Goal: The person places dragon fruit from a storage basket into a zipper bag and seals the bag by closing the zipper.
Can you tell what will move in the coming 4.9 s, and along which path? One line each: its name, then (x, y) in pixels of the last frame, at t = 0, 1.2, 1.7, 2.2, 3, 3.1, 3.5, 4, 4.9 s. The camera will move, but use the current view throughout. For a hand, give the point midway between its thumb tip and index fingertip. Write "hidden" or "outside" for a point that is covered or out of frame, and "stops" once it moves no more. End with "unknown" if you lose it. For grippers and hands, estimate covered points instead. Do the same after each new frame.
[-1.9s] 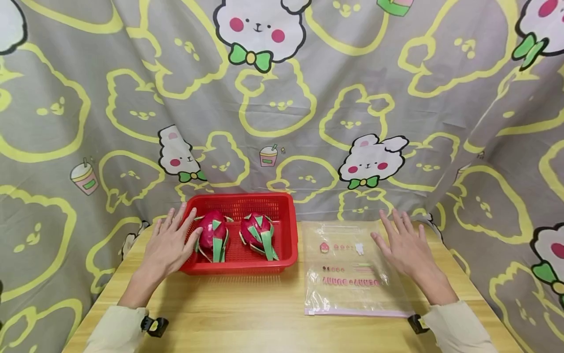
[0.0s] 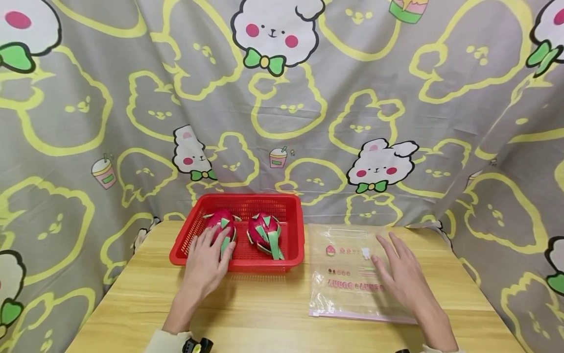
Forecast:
clear zipper bag: (356, 272) (356, 272) (356, 272) (356, 272) (353, 268) (353, 267) (358, 259) (370, 256) (376, 256)
left hand: (231, 239) (244, 265) stops
right hand: (377, 248) (351, 299) (353, 313) (361, 315) (358, 296) (359, 292) (368, 268) (389, 254) (401, 254)

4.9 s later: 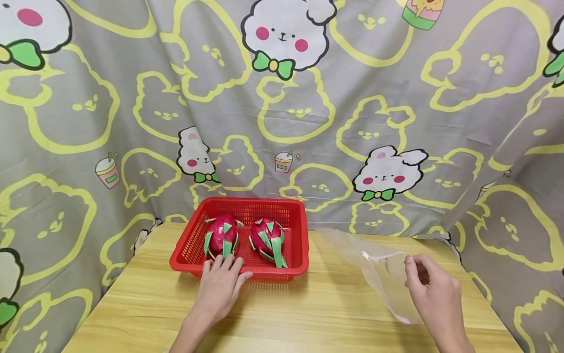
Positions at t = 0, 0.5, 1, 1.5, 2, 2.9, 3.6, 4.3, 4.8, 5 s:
clear zipper bag: (383, 267) (395, 266) (406, 260) (415, 263) (413, 255) (405, 256) (396, 258) (389, 257) (378, 261) (375, 264)
left hand: (246, 272) (246, 273) (246, 273) (246, 273) (249, 272) (311, 277) (382, 263) (379, 267) (355, 262) (349, 262)
right hand: (410, 265) (426, 273) (453, 265) (457, 267) (445, 265) (431, 268) (418, 270) (409, 268) (401, 270) (394, 272)

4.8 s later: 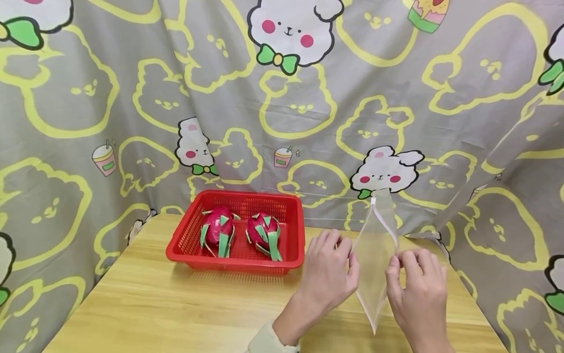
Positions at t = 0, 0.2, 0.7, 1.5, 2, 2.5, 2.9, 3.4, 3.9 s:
clear zipper bag: (375, 257) (373, 259) (358, 260) (341, 259) (342, 258) (341, 262) (340, 263) (351, 265) (354, 264)
left hand: (353, 257) (347, 257) (323, 251) (316, 252) (301, 245) (301, 251) (300, 248) (309, 245) (313, 248)
right hand: (398, 266) (391, 267) (397, 258) (368, 257) (383, 246) (385, 249) (380, 250) (386, 253) (385, 251)

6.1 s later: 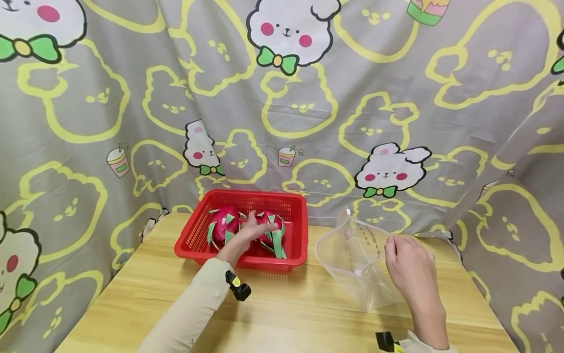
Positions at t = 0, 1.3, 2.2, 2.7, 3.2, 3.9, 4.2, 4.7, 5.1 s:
pink dragon fruit: (270, 228) (268, 227) (270, 211) (256, 209) (248, 212) (247, 210) (247, 212) (247, 211) (261, 214)
left hand: (264, 219) (263, 224) (258, 212) (246, 214) (241, 214) (238, 212) (243, 220) (242, 217) (252, 220)

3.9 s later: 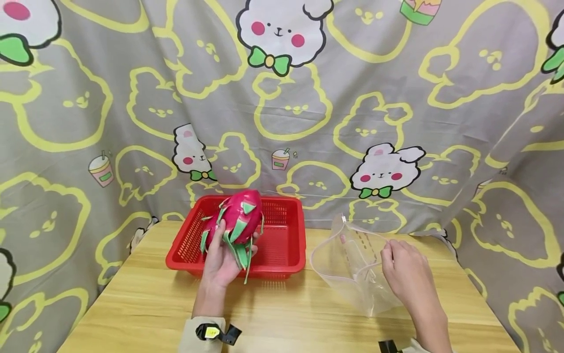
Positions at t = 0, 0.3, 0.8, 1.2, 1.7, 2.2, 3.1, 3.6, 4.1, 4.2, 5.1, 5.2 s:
pink dragon fruit: (242, 217) (242, 219) (242, 217) (257, 220) (283, 231) (307, 247) (321, 260) (322, 261) (327, 264) (327, 264) (329, 258) (328, 257)
left hand: (233, 219) (239, 227) (237, 224) (248, 227) (273, 230) (298, 243) (321, 257) (325, 262) (327, 262) (326, 260) (319, 253) (318, 253)
right hand: (393, 255) (393, 256) (393, 256) (391, 253) (389, 253) (386, 254) (374, 256) (366, 258) stops

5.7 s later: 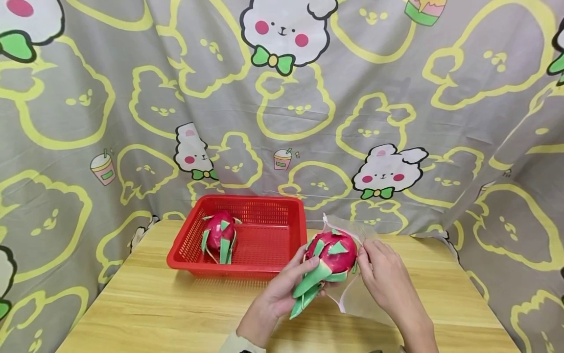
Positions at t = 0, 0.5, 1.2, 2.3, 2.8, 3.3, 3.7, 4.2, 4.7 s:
clear zipper bag: (360, 272) (360, 260) (361, 257) (370, 257) (370, 259) (374, 262) (373, 261) (370, 259) (376, 258)
pink dragon fruit: (332, 255) (331, 254) (331, 256) (332, 260) (336, 261) (339, 265) (340, 270) (344, 271) (347, 270)
left hand: (320, 252) (316, 246) (320, 250) (326, 259) (331, 259) (334, 264) (335, 270) (334, 273) (327, 278)
right hand: (364, 259) (357, 254) (360, 257) (350, 272) (355, 275) (354, 283) (354, 282) (356, 270) (362, 265)

